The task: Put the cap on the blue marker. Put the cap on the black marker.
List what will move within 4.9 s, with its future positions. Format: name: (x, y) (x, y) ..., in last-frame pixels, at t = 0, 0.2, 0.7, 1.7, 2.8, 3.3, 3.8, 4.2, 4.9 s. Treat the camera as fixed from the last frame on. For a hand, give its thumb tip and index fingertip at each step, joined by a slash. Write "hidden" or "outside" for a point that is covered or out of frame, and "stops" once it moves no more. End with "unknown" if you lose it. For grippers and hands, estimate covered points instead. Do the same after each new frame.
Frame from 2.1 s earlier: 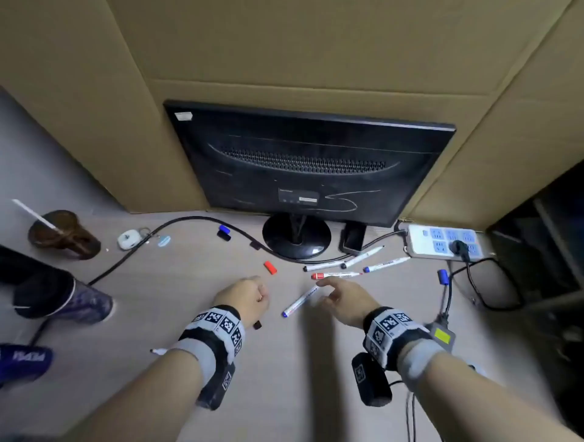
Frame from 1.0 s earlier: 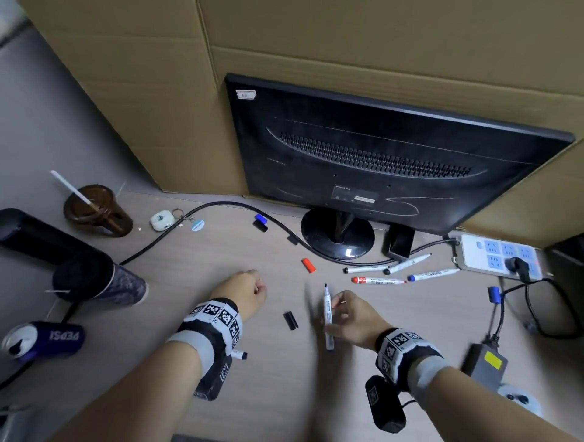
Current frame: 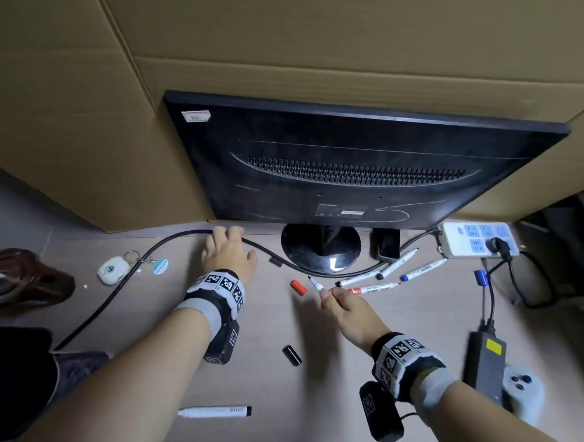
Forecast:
white marker with blue end: (318, 286) (314, 286) (313, 281) (381, 341) (420, 364) (419, 363) (416, 345) (418, 348) (412, 355)
blue marker cap: (239, 245) (240, 245) (243, 245) (315, 304) (359, 331) (374, 345) (385, 324) (403, 309) hidden
left hand: (249, 251)/(241, 234) (248, 249)/(235, 234) (243, 246)/(244, 240) (309, 291)/(315, 291) (352, 325)/(347, 323) (359, 336)/(359, 336) (343, 320)/(340, 322) (366, 320)/(365, 325) (416, 275)/(413, 265)
right hand: (323, 291)/(327, 311) (319, 291)/(325, 310) (317, 287)/(321, 305) (362, 331)/(354, 325) (380, 339)/(377, 345) (381, 344)/(395, 367) (402, 344)/(398, 335) (399, 330)/(408, 329) (473, 292)/(477, 282)

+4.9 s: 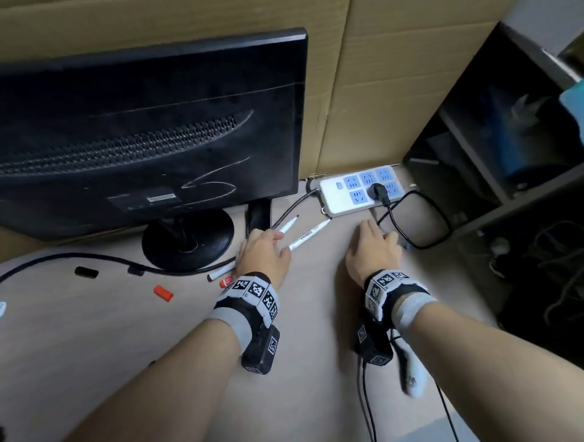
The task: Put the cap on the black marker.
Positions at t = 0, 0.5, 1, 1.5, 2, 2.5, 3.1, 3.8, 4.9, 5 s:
white marker with blue end: (308, 235) (311, 234) (303, 244) (204, 286) (188, 310) (180, 325) (157, 309) (240, 369) (226, 361) (226, 361)
blue marker cap: (357, 246) (357, 247) (377, 235) (272, 261) (239, 276) (226, 291) (200, 242) (249, 290) stops
black marker cap: (143, 384) (143, 384) (143, 384) (143, 384) (143, 384) (143, 384) (143, 384) (143, 384) (141, 370) (142, 365)
left hand: (283, 247)/(283, 237) (297, 245)/(296, 238) (282, 258)/(290, 252) (170, 299)/(195, 295) (151, 318)/(182, 311) (168, 309)/(179, 325) (169, 294)/(192, 307) (97, 382)/(97, 386) outside (84, 437)/(76, 436)
right hand: (357, 249)/(361, 236) (355, 251)/(350, 244) (370, 232)/(366, 228) (282, 251)/(276, 249) (251, 263)/(246, 266) (235, 282)/(228, 280) (184, 271)/(185, 260) (225, 339)/(231, 331) (160, 369)/(152, 365) (159, 365)/(150, 359)

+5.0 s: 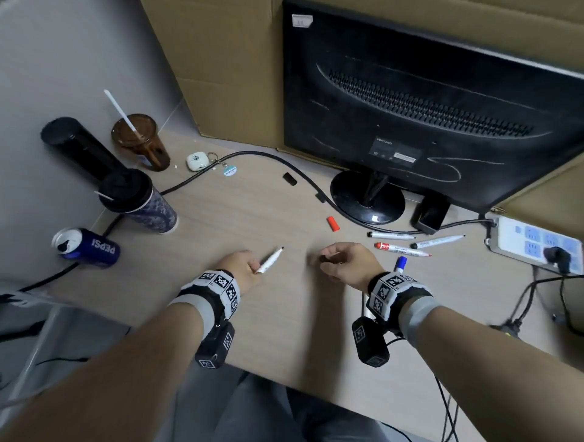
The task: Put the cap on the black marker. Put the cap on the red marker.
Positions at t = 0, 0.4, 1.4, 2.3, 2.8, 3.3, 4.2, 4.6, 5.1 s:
white marker with black end: (269, 262) (308, 252) (315, 251) (323, 255) (338, 249) (334, 273) (353, 286) stops
black marker cap: (323, 259) (357, 253) (369, 248) (346, 254) (358, 249) (351, 254) (359, 257) stops
white marker with black end: (438, 242) (438, 242) (438, 242) (438, 242) (438, 242) (438, 242) (438, 242) (444, 238) (393, 222)
left hand: (261, 278)/(257, 274) (293, 251)/(299, 253) (298, 251)/(305, 253) (322, 255)/(324, 267) (336, 249)/(339, 258) (342, 275)/(331, 272) (341, 239)/(331, 250) (336, 242)/(324, 252) (301, 205)/(295, 214)
right hand: (324, 267)/(320, 260) (355, 262)/(355, 253) (368, 254)/(365, 249) (352, 260)/(349, 254) (366, 254)/(363, 246) (419, 263)/(415, 272) (430, 233)/(435, 257) (437, 235)/(440, 258) (383, 229)/(383, 238)

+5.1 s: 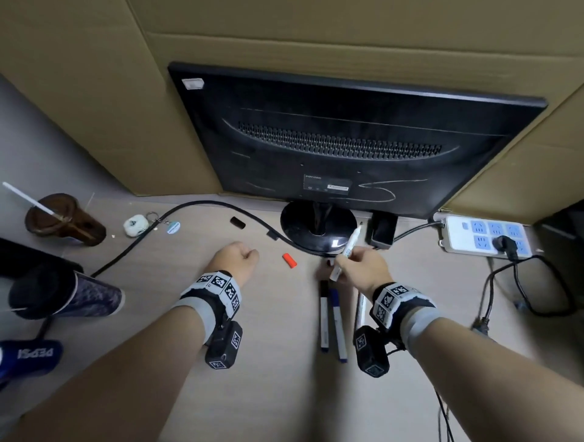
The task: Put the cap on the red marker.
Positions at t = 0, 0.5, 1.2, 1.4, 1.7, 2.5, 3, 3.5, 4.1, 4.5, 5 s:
white marker with black end: (347, 252) (311, 246) (317, 262) (327, 267) (342, 275) (331, 312) (333, 314) (334, 305) (400, 337) (368, 335) (368, 335)
black marker cap: (237, 222) hidden hidden hidden (265, 284) (288, 303) (303, 306) (307, 298) (394, 302) (373, 303) (373, 303)
left hand: (252, 252)/(248, 262) (237, 234)/(249, 216) (238, 256)/(237, 258) (259, 270)/(258, 269) (269, 293)/(269, 283) (298, 321)/(301, 305) (312, 323)/(314, 309) (314, 316)/(316, 305) (313, 291)/(320, 280) (323, 283)/(314, 289) (276, 239)/(275, 234)
right hand: (339, 259)/(340, 269) (305, 256)/(303, 245) (311, 271)/(310, 255) (324, 280)/(321, 255) (343, 288)/(333, 267) (329, 324)/(321, 311) (330, 323)/(334, 331) (332, 312)/(332, 319) (398, 334)/(403, 341) (384, 324)/(391, 336) (363, 259)/(355, 255)

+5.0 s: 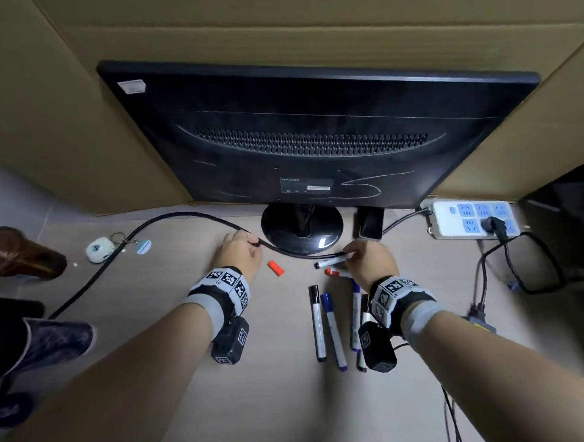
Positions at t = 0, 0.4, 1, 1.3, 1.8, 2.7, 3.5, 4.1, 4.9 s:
white marker with black end: (334, 261) (332, 259) (333, 261) (335, 250) (349, 257) (333, 286) (325, 297) (341, 277) (378, 329)
black marker cap: (254, 241) (253, 240) (254, 247) (254, 251) (275, 280) (292, 299) (300, 299) (342, 301) (380, 304)
left hand: (257, 247)/(256, 242) (259, 238)/(247, 235) (254, 243)/(248, 247) (258, 250)/(252, 244) (285, 292)/(280, 279) (304, 320)/(299, 303) (311, 319)/(313, 305) (331, 312)/(331, 295) (310, 281)/(309, 305)
right hand: (352, 258)/(344, 254) (343, 261)/(337, 256) (345, 267)/(342, 258) (341, 259)/(344, 256) (339, 270)/(349, 261) (336, 301)/(339, 288) (335, 314)/(336, 312) (349, 296)/(352, 294) (381, 333)/(392, 343)

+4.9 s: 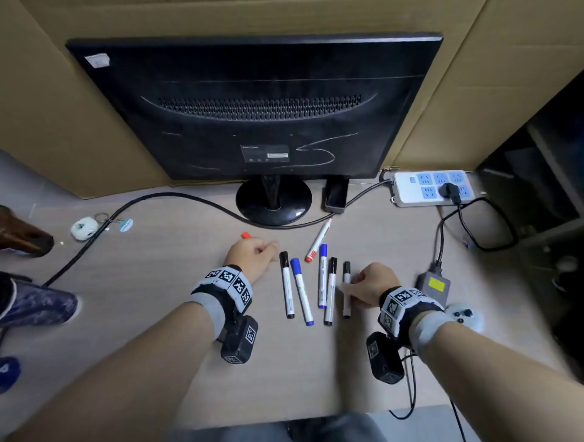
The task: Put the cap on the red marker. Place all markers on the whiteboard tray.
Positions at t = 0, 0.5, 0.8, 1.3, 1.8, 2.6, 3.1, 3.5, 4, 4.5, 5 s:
white marker with blue end: (303, 296) (303, 296) (303, 296) (303, 296) (303, 296) (303, 296) (303, 296) (303, 296) (303, 296) (303, 296) (291, 322)
white marker with red end: (318, 240) (319, 240) (321, 241) (309, 237) (300, 261) (299, 248) (308, 240) (311, 236) (302, 229) (268, 292) hidden
red marker cap: (245, 235) (250, 238) (252, 241) (248, 246) (247, 238) (270, 240) (280, 240) (287, 237) (280, 212) (257, 246) (287, 249)
left hand: (274, 242)/(273, 263) (243, 225)/(235, 237) (253, 224)/(236, 233) (244, 238)/(248, 233) (239, 233)/(240, 233) (265, 230)/(267, 238) (279, 233)/(277, 244) (282, 234)/(281, 236) (293, 221)/(295, 232) (272, 262)/(263, 263) (297, 287)/(280, 264)
right hand: (343, 289)/(355, 298) (314, 225)/(329, 244) (314, 228)/(328, 243) (304, 225)/(315, 240) (291, 261)/(298, 262) (302, 258)/(301, 260) (306, 248)/(303, 246) (311, 242)/(310, 245) (300, 236)/(302, 241) (341, 278)/(359, 286) (321, 270)/(344, 282)

